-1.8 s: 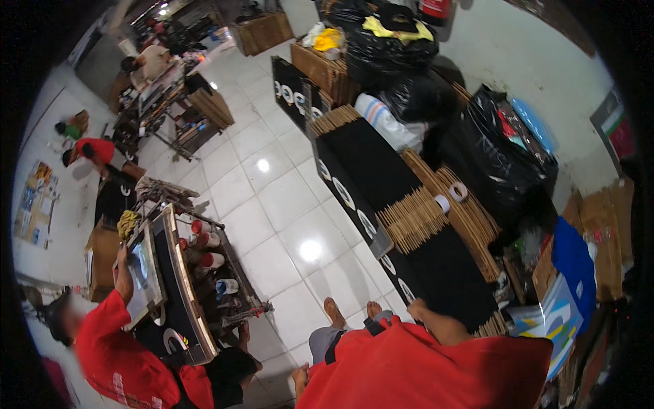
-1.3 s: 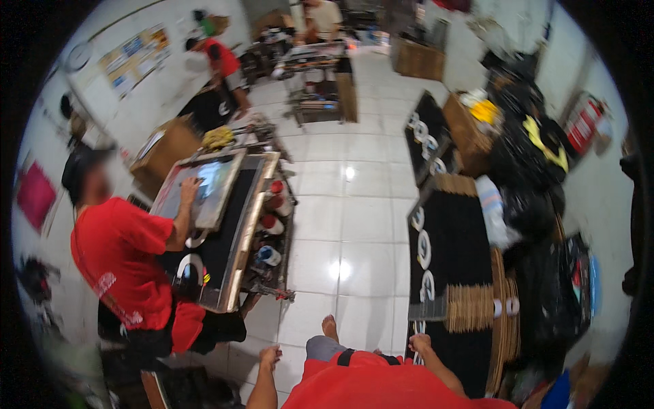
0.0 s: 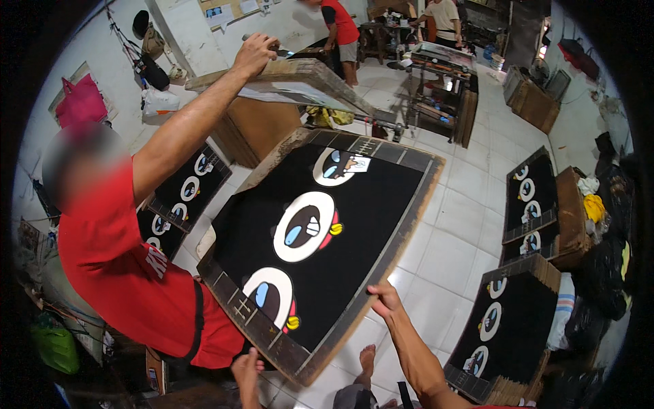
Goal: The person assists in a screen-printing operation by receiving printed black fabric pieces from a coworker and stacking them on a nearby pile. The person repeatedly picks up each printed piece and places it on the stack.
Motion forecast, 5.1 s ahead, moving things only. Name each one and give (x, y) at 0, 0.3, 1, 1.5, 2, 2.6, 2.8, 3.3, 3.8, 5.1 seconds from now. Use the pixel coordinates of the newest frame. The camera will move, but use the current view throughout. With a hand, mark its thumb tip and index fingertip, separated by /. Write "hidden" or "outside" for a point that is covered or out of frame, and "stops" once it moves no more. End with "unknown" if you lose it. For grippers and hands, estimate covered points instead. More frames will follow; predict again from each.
board with black cat-print fabric: (312, 233) (386, 278) (528, 376) outside outside outside outside outside outside outside
left hand: (252, 348)/(259, 357) (260, 325)/(260, 326) unknown
right hand: (370, 287)/(367, 272) (440, 379)/(445, 362) outside unknown

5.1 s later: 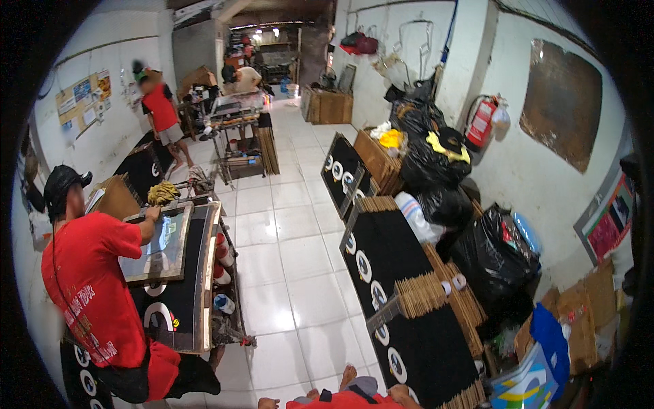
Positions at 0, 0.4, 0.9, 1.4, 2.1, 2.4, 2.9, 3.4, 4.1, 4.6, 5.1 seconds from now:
board with black cat-print fabric: (172, 281) (172, 281) (172, 281) (172, 281) (172, 281) (172, 281) (172, 281) (149, 262) (168, 235) (147, 194) (155, 192)
left hand: (277, 399)/(278, 401) (285, 382)/(284, 386) (268, 364)/(269, 368) (198, 356)/(201, 361) (179, 360)/(189, 357) (179, 358)/(188, 356) (177, 352)/(185, 353) (164, 335)/(166, 335) (92, 263)/(90, 262) (78, 137)/(79, 135) (81, 120)/(81, 133)
right hand: (384, 393)/(389, 396) (380, 370)/(383, 368) (379, 308)/(379, 310) (352, 313)/(351, 316) (336, 310)/(336, 311) (339, 308)/(337, 311) (303, 301)/(305, 303) (180, 257)/(177, 257) (207, 281)/(209, 271) (154, 322)/(156, 301) (152, 303)/(160, 289)

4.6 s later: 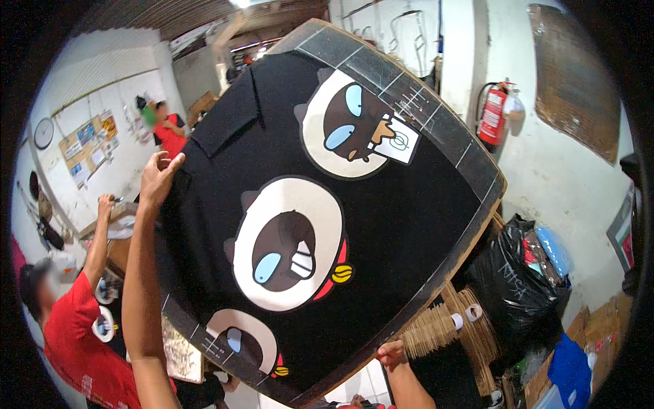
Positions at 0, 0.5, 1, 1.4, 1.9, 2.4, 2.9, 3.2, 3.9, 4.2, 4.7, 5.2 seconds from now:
board with black cat-print fabric: (301, 230) (309, 230) (275, 299) (292, 316) (336, 320) (349, 296) (353, 289) stops
left hand: (180, 154)/(169, 154) (198, 125)/(194, 146) (286, 279)/(268, 268) (279, 291)/(273, 275) (236, 404)/(235, 406) (260, 396)/(261, 399) (246, 407)/outside (241, 402)/(242, 404) (232, 368)/(233, 371) (224, 361)/(224, 365) (235, 378)/(236, 381) outside
right hand: (383, 353)/(377, 333) (346, 344)/(340, 328) (294, 292)/(292, 266) (299, 312)/(304, 307) (342, 309)/(346, 306) (355, 286)/(358, 284) (358, 282)/(361, 281) (358, 283)/(362, 282) (333, 302)/(340, 298) (338, 361)/(345, 360) (342, 369)/(348, 371) (374, 397)/(376, 399)

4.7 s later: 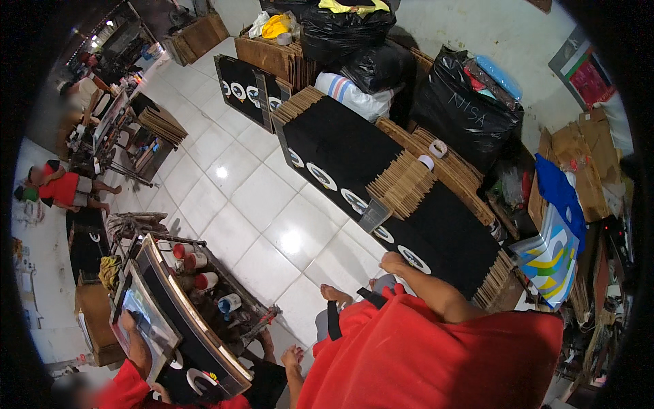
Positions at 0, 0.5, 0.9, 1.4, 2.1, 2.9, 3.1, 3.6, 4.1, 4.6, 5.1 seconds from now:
board with black cat-print fabric: (182, 332) (182, 332) (182, 332) (182, 332) (182, 332) (166, 339) (175, 329) (226, 273) (243, 223) (352, 292) (340, 309)
left hand: (293, 345)/(295, 346) (340, 356)/(341, 360) (347, 359)/(350, 361) (304, 359)/(307, 358) (246, 382)/(250, 380) (239, 398)/(247, 399) outside (161, 369)/(161, 368) (48, 282)/(62, 314) (313, 390)/outside (386, 340)/(375, 330)
right hand: (381, 266)/(385, 264) (419, 273)/(420, 273) (412, 274)/(414, 275) (395, 260)/(399, 261) (347, 263)/(348, 263) (186, 326)/(180, 321) (209, 317)/(201, 310) (358, 294)/(344, 279) (425, 302)/(406, 285) (422, 363)/(415, 354) (402, 335)/(399, 329)

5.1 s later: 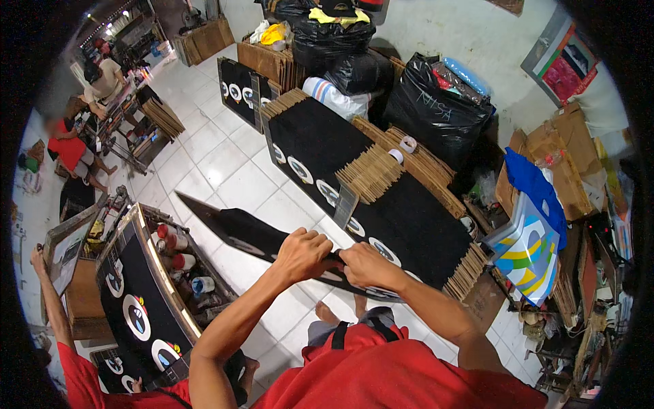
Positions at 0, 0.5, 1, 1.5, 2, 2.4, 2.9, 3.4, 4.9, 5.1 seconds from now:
board with black cat-print fabric: (301, 253) (340, 259) (369, 249) (382, 245) (387, 246) stops
left hand: (334, 266)/(324, 252) (306, 328)/(292, 320) (314, 351)/(304, 350) (318, 353)/(309, 355) (324, 348)/(315, 349) (321, 343)/(317, 345) (299, 336)/(299, 340) (297, 322)/(298, 325) (247, 329)/(251, 332) (223, 350)/(228, 354)
right hand: (350, 266)/(348, 262) (364, 269)/(363, 265) (395, 269)/(395, 265) (405, 260)/(405, 260) (406, 253)/(410, 250) (406, 277)/(409, 273) (390, 279)/(394, 276) (394, 270)/(398, 270) (335, 210)/(336, 212) (315, 224)/(316, 224)

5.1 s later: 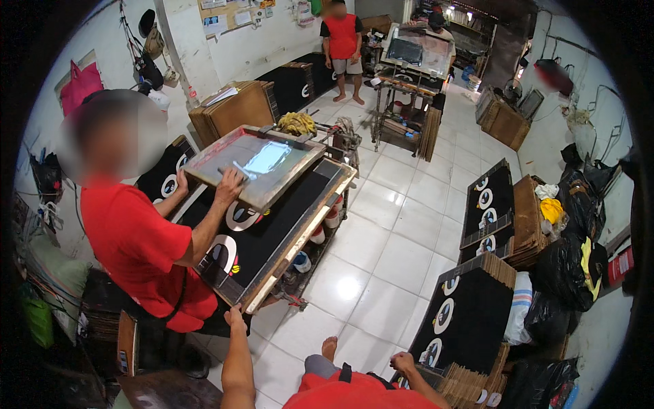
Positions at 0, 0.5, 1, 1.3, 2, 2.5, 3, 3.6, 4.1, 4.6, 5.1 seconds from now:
board with black cat-print fabric: (257, 220) (253, 208) (265, 212) (270, 210) (265, 173) (301, 175) (185, 163) (235, 186) (278, 240) (341, 257) (376, 255)
left hand: (239, 305)/(237, 308) (225, 297)/(224, 296) (183, 282)/(179, 282) (174, 200)/(174, 196) (177, 37)/(174, 51) outside/(176, 12) (151, 81)/(158, 71) (212, 174)/(226, 149) (210, 237)/(216, 230) (192, 269)/(191, 267) (187, 284)/(187, 284)
right hand: (391, 358)/(391, 359) (288, 238)/(285, 239) (298, 261)/(301, 249) (266, 311)/(279, 296) (203, 338)/(215, 324) (225, 319)/(216, 314) (98, 214)/(103, 199) (227, 204)/(236, 206) (285, 245)/(294, 247) (346, 270)/(353, 273) (378, 269)/(382, 272)

